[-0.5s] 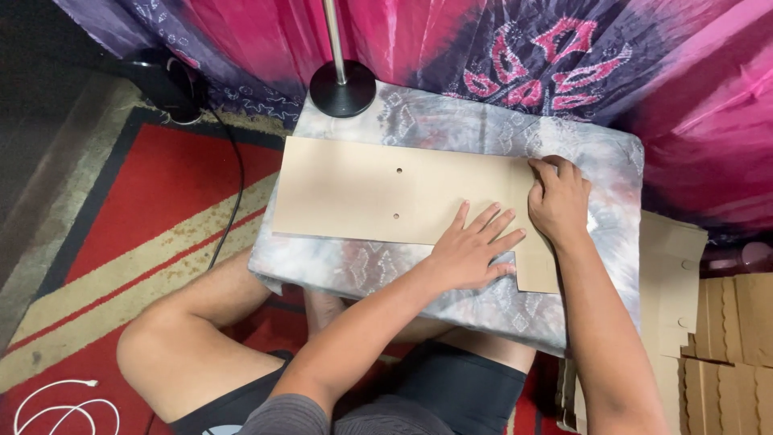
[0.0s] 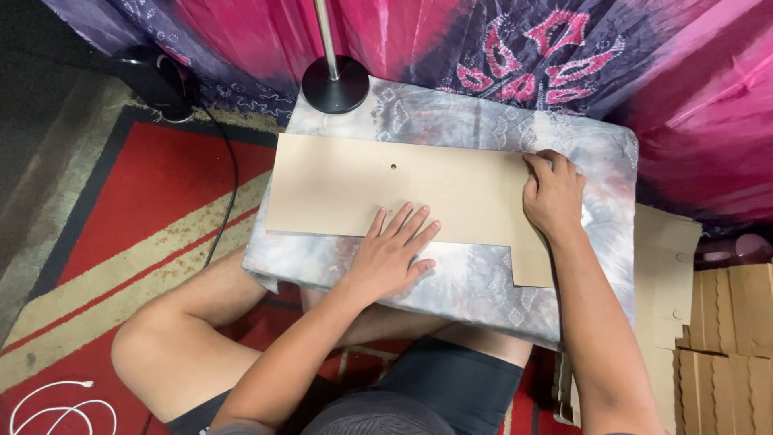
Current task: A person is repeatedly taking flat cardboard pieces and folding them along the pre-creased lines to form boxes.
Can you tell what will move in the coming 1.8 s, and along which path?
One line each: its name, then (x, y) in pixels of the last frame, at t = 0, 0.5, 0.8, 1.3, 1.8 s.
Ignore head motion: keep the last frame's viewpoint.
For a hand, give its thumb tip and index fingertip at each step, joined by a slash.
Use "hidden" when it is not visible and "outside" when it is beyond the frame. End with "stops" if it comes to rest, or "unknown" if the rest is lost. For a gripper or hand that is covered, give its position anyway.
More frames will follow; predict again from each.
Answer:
left hand: (436, 264)/(437, 225) (519, 270)/(528, 233) (486, 275)/(497, 235) (484, 269)/(487, 223) (489, 275)/(501, 235)

